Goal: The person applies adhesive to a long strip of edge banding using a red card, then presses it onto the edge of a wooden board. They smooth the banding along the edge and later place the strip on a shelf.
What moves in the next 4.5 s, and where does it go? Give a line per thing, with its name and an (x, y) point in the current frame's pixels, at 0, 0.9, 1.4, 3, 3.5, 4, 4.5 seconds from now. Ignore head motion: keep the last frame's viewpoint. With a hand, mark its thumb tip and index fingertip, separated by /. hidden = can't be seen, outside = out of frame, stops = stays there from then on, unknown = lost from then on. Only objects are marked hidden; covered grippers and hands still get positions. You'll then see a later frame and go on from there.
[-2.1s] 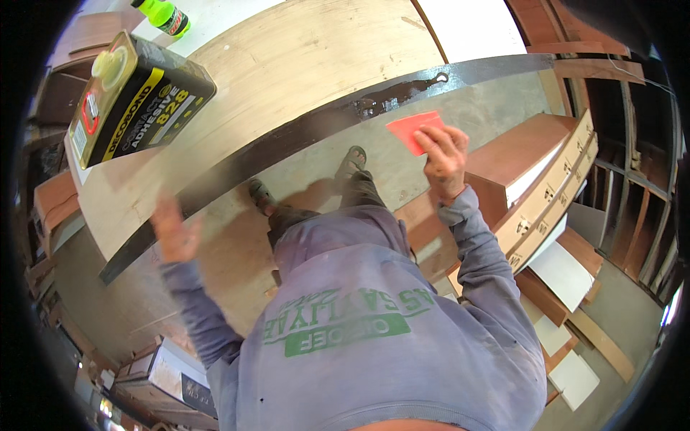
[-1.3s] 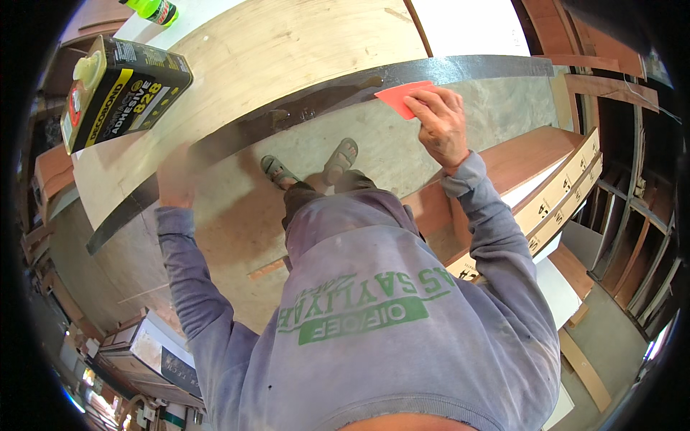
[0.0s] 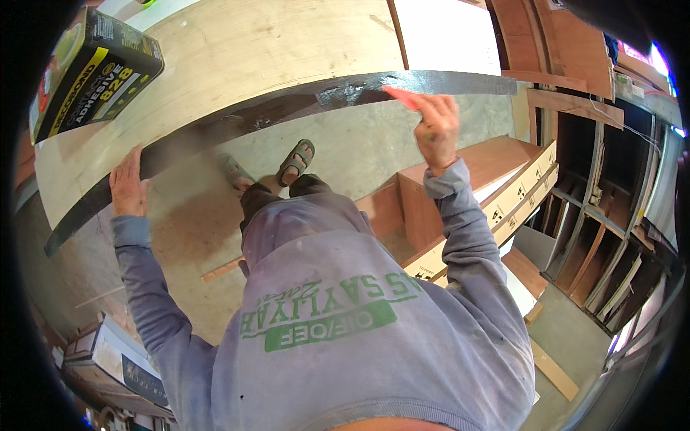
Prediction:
red plastic spreader card: (403, 97) (323, 94) (343, 120) (405, 94) (382, 95) (341, 93) (342, 95)
long dark edge banding strip: (264, 111) (219, 128) (219, 129) (270, 118) (227, 120) (212, 131) (224, 125)
left hand: (139, 182)/(137, 144) (138, 183)/(132, 147) (138, 184)/(132, 147) (106, 212)/(98, 175) (230, 136)/(222, 97) (178, 166)/(167, 122) (173, 166)/(163, 120)
right hand: (422, 112)/(412, 101) (348, 103)/(331, 92) (362, 135)/(348, 124) (432, 102)/(420, 91) (409, 100)/(393, 88) (374, 100)/(357, 90) (370, 109)/(354, 98)

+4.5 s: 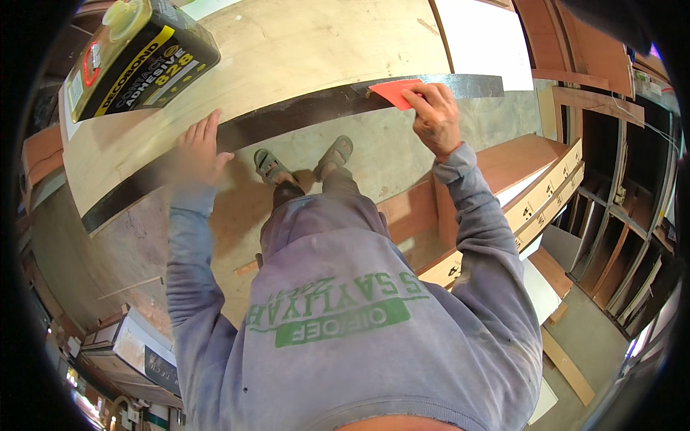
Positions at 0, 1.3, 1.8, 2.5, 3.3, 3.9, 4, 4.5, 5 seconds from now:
red plastic spreader card: (396, 93) (416, 121) (386, 85) (424, 93) (341, 103) (313, 120) (244, 144) (398, 100) (480, 112)
long dark edge banding strip: (282, 116) (293, 113) (279, 118) (294, 112) (280, 115) (248, 126) (244, 128) (277, 116) (303, 108)
left hand: (225, 156)/(216, 110) (213, 157)/(207, 113) (224, 156)/(216, 109) (211, 158)/(208, 119) (189, 169)/(186, 135) (192, 171)/(185, 138) (191, 170)/(184, 136) (185, 174)/(177, 140) (230, 138)/(215, 105)
right hand: (422, 106)/(408, 96) (438, 125)/(426, 114) (399, 106)/(389, 85) (442, 109)/(431, 96) (364, 122)/(358, 110) (338, 128)/(322, 124) (270, 145)/(257, 143) (404, 110)/(399, 105) (491, 126)/(491, 114)

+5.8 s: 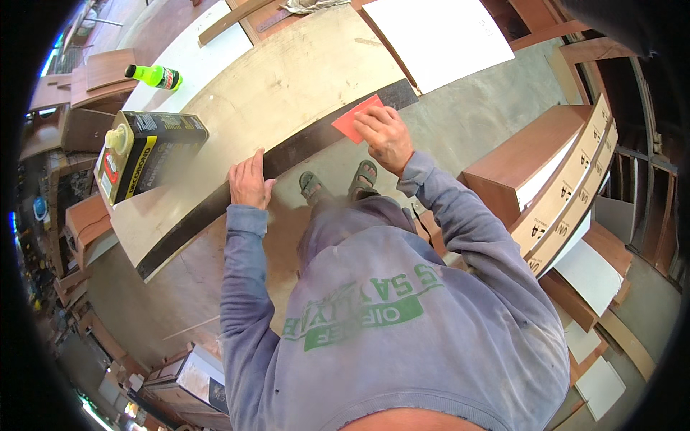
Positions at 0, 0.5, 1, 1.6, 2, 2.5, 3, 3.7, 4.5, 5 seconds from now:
red plastic spreader card: (357, 119) (353, 152) (298, 154) (442, 96) (413, 82) (308, 138) (494, 72) (446, 126) (423, 193) (442, 200)
black and gold adhesive can: (149, 153) (149, 153) (149, 153) (149, 153) (149, 153) (149, 153) (149, 153) (149, 153) (164, 115) (262, 69)
long dark edge banding strip: (272, 164) (264, 170) (266, 167) (280, 170) (278, 172) (277, 162) (288, 147) stops
left hand: (271, 181)/(261, 148) (281, 179)/(270, 149) (281, 178)/(268, 146) (269, 194)/(261, 163) (264, 197)/(253, 163) (268, 189)/(254, 151) (275, 176)/(243, 147) (141, 193)/(115, 189) (162, 148)/(138, 120) (228, 114)/(214, 42)
right hand: (375, 136)/(363, 126) (370, 150)/(356, 141) (311, 172)/(309, 166) (460, 101)/(447, 95) (429, 76)/(414, 75) (325, 153)/(328, 149) (509, 81)/(496, 68) (451, 119)/(456, 101) (434, 194)/(443, 188) (453, 201)/(457, 196)

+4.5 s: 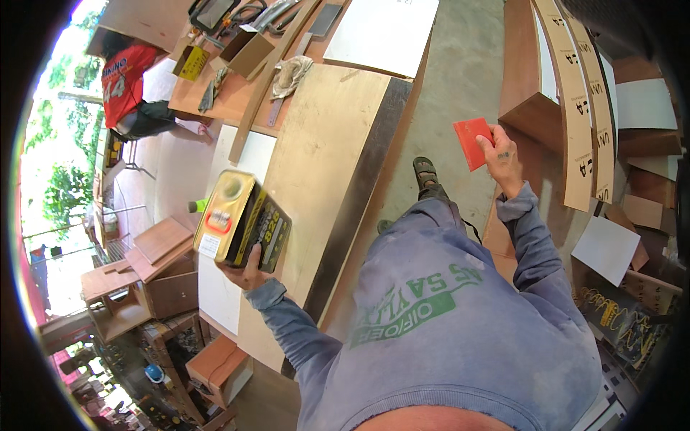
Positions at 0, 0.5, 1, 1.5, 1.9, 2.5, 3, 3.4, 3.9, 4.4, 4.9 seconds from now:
red plastic spreader card: (474, 142) (494, 140) (502, 138) (502, 140) (506, 142) (506, 137) (500, 125) (432, 68) (410, 56) (422, 98) (398, 105)
black and gold adhesive can: (243, 223) (302, 136) (328, 111) (344, 92) (347, 86) (344, 87) (343, 89) (343, 100) (285, 127) (266, 171) (266, 171)
left hand: (257, 248)/(223, 238) (296, 185)/(249, 141) (306, 158)/(275, 106) (317, 137)/(288, 86) (321, 129)/(292, 80) (319, 138)/(290, 87) (318, 141)/(287, 91) (320, 150)/(284, 101) (300, 170)/(257, 155) (327, 228)/(296, 228) (368, 229)/(338, 215)
right hand: (481, 135)/(484, 127) (500, 133)/(501, 128) (509, 133)/(508, 129) (509, 136)/(508, 131) (513, 137)/(513, 133) (512, 133)/(512, 129) (504, 125)/(506, 119) (440, 75)/(441, 68) (417, 62)/(416, 50) (438, 89)/(425, 87) (416, 105)/(404, 103)

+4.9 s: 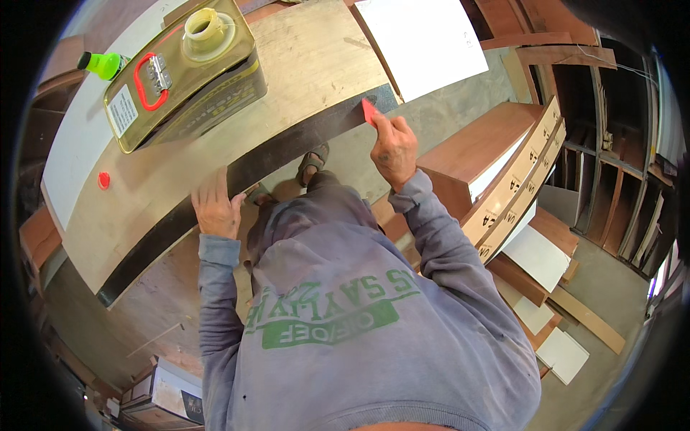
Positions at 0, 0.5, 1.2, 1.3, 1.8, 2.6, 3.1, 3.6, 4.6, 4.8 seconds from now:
red plastic spreader card: (370, 111) (388, 105) (301, 145) (284, 165) (353, 147) (385, 102) (350, 116) (294, 139) (378, 130) (386, 100)
right hand: (384, 126)/(377, 115) (400, 119)/(395, 109) (321, 168)/(309, 155) (316, 174)/(299, 162) (372, 144)/(362, 145) (392, 116)/(384, 102) (357, 121)/(343, 105) (304, 159)/(296, 154) (400, 137)/(388, 126) (399, 120)/(393, 104)

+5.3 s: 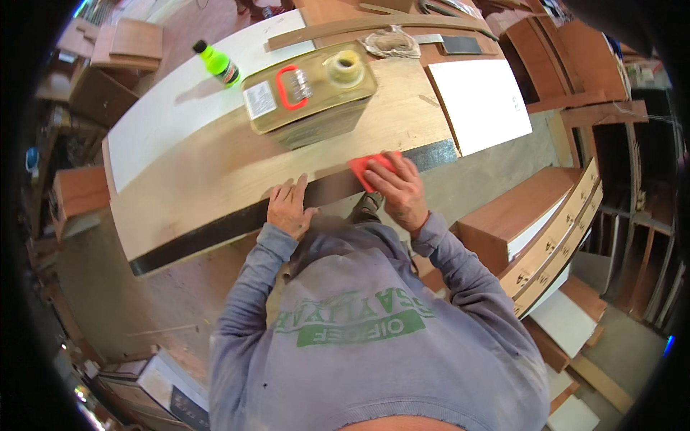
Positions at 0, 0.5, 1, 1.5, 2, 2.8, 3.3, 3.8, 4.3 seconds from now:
red plastic spreader card: (373, 170) (389, 188) (371, 178) (366, 183) (339, 191) (426, 164) (466, 149) (315, 94) (293, 96)
left hand: (312, 211)/(303, 175) (317, 208)/(309, 173) (321, 211)/(311, 172) (317, 210)/(307, 174) (308, 212)/(301, 177) (299, 217)/(294, 184) (308, 213)/(301, 182) (318, 208)/(314, 177) (319, 206)/(318, 171)
right hand: (383, 188)/(372, 172) (400, 202)/(386, 195) (372, 203)/(368, 188) (370, 200)/(364, 193) (354, 212)/(351, 204) (433, 179)/(428, 162) (473, 163)/(468, 153) (353, 134)/(331, 91) (347, 192)/(349, 174)

